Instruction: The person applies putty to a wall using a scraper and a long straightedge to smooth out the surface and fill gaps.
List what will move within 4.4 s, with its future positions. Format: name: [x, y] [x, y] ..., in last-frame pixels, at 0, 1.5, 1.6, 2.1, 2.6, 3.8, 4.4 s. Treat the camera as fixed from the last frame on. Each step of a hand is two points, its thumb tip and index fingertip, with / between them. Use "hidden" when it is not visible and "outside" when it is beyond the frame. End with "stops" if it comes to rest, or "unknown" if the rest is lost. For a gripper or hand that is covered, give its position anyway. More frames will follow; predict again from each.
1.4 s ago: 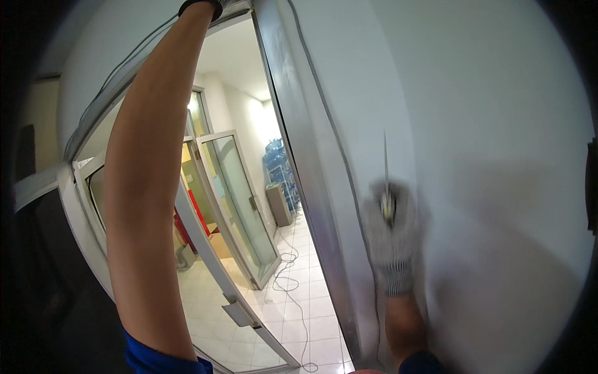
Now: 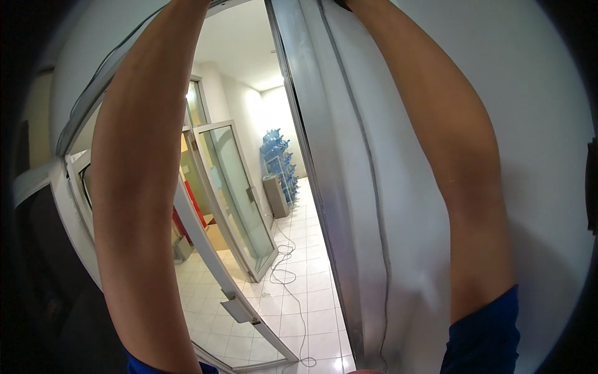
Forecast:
metal putty scraper: hidden hidden hidden hidden hidden [226, 353] outside
long grey electrical cable: [368, 154] [371, 148] [365, 148] [394, 160] [289, 211] hidden outside
left hand: outside outside outside [84, 42]/[77, 49] unknown

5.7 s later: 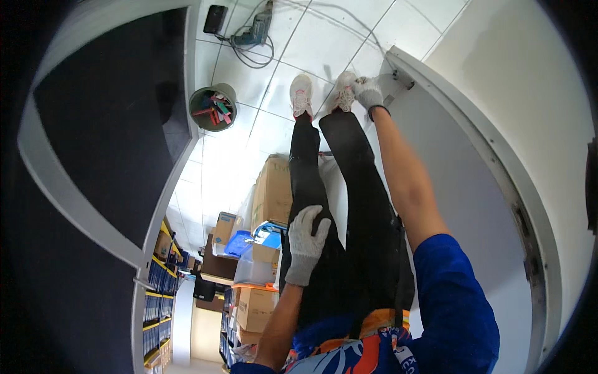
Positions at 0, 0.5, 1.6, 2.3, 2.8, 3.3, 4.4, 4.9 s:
metal putty scraper: [356, 84] [343, 53] [248, 213] [218, 213] [253, 166] [251, 178] [430, 284] outside
left hand: [327, 221]/[319, 208] [324, 207]/[319, 193] [259, 233]/[258, 227] [234, 232]/[237, 228] [244, 234]/[244, 233] [258, 221]/[255, 220] outside/[145, 354] unknown
right hand: [355, 82]/[358, 86] [338, 62]/[339, 67] [259, 225]/[262, 220] [226, 220]/[233, 218] [257, 175]/[263, 170] [260, 188]/[266, 182] [407, 304]/[426, 268] outside

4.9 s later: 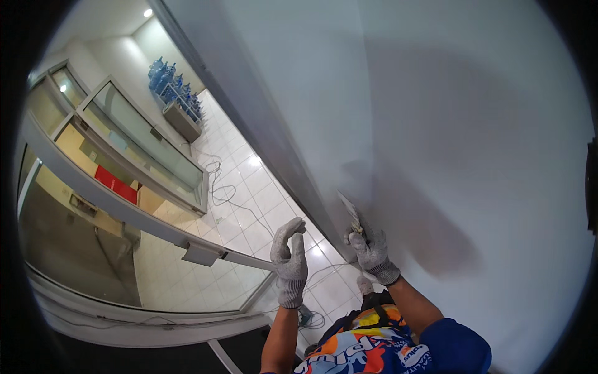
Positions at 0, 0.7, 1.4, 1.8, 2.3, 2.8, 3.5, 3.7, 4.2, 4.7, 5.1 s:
metal putty scraper: [354, 221] [325, 188] [292, 160] [293, 162] [277, 143] [295, 162] [292, 153] [286, 146] [292, 152] [291, 144] [292, 144]
left hand: [297, 235]/[298, 222] [330, 209]/[307, 184] [316, 178]/[292, 163] [313, 180]/[289, 166] [301, 170]/[278, 158] [311, 177]/[291, 163] [314, 169]/[288, 155] [314, 170]/[288, 157] [313, 167]/[287, 155] stops
right hand: [351, 235]/[351, 212] [334, 204]/[325, 177] [309, 182]/[298, 156] [306, 181]/[298, 153] [299, 173]/[292, 146] [303, 181]/[296, 154] [310, 173]/[298, 145] [309, 171]/[298, 143] [305, 171]/[297, 142] [310, 164]/[298, 137] [310, 165]/[298, 137]

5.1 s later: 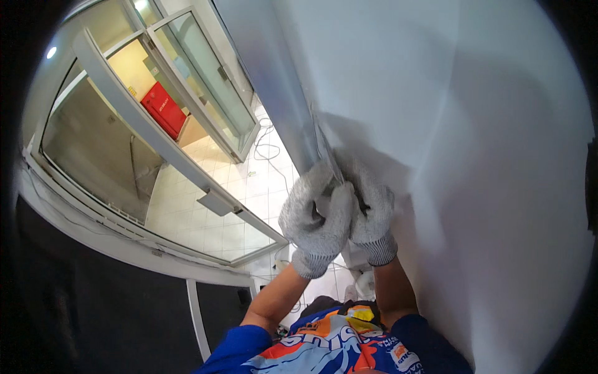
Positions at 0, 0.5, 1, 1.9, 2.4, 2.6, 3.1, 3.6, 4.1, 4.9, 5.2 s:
metal putty scraper: [331, 159] [328, 166] [327, 146] [342, 182] [327, 162] [330, 166] [324, 147] [327, 159] [328, 158] [325, 148] [325, 147]
left hand: [343, 189]/[324, 169] [338, 192]/[322, 173] [341, 183]/[325, 166] [342, 214]/[325, 192] [346, 190]/[314, 160] [352, 190]/[319, 160] [345, 181]/[314, 156] [348, 185]/[318, 161] [343, 182]/[315, 157] [341, 178]/[314, 157] [346, 182]/[315, 159]
right hand: [340, 187]/[340, 156] [337, 188]/[337, 155] [343, 182]/[343, 149] [335, 202]/[341, 167] [337, 193]/[339, 160] [338, 192]/[342, 158] [337, 183]/[340, 150] [341, 186]/[341, 151] [341, 183]/[339, 151] [335, 180]/[336, 146] [336, 180]/[336, 147]

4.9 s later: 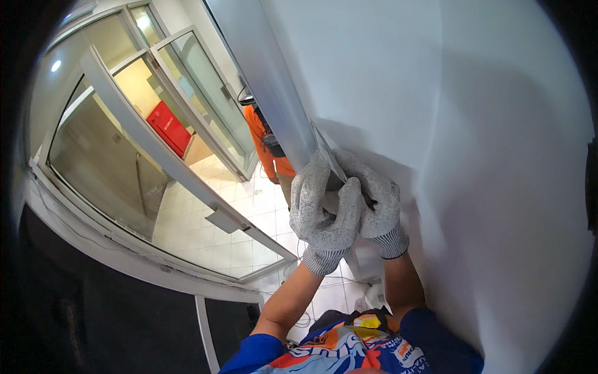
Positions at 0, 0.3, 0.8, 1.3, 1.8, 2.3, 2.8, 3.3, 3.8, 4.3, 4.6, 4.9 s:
metal putty scraper: [332, 161] [331, 161] [328, 174] [324, 162] [317, 171] [319, 173] [326, 172] [321, 165] [320, 172] [317, 154] [316, 151] [311, 136]
left hand: [348, 189]/[322, 170] [353, 193]/[323, 172] [343, 193]/[322, 181] [341, 184]/[319, 173] [337, 191]/[314, 177] [337, 187]/[315, 167] [343, 190]/[320, 171] [333, 189]/[302, 177] [339, 191]/[312, 175] [346, 192]/[316, 175] [331, 180]/[309, 167] [329, 170]/[309, 154]
right hand: [342, 192]/[343, 159] [343, 192]/[342, 160] [341, 198]/[341, 166] [341, 191]/[339, 156] [337, 196]/[339, 161] [339, 199]/[340, 157] [347, 200]/[349, 161] [346, 198]/[350, 157] [338, 199]/[340, 163] [338, 196]/[340, 160] [344, 187]/[342, 156] [330, 175]/[328, 143]

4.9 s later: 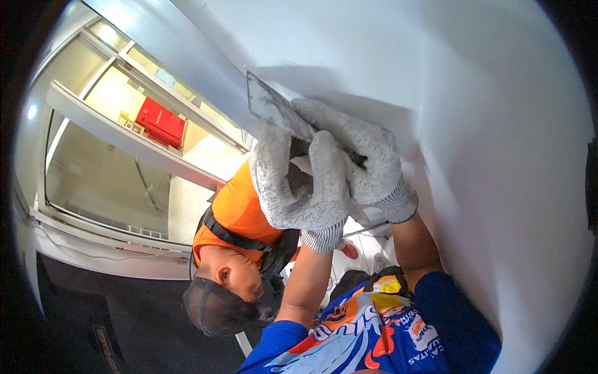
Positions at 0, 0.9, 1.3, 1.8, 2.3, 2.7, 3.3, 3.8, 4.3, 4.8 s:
metal putty scraper: [284, 114] [337, 154] [341, 239] [423, 278] [451, 274] [437, 284] [396, 263] [338, 237] [295, 142] [281, 127]
left hand: [312, 150]/[285, 136] [335, 178]/[297, 165] [313, 272]/[300, 249] [380, 363]/[371, 346] [393, 371]/[383, 360] [395, 371]/[383, 363] [385, 357]/[371, 347] [318, 290]/[300, 272] [307, 177]/[312, 159] [286, 162]/[299, 148]
right hand: [316, 153]/[306, 116] [346, 210]/[353, 167] [335, 275]/[343, 232] [377, 316]/[389, 288] [395, 294]/[387, 284] [404, 305]/[401, 303] [368, 304]/[373, 268] [340, 264]/[352, 230] [316, 193]/[307, 156] [306, 181]/[292, 146]

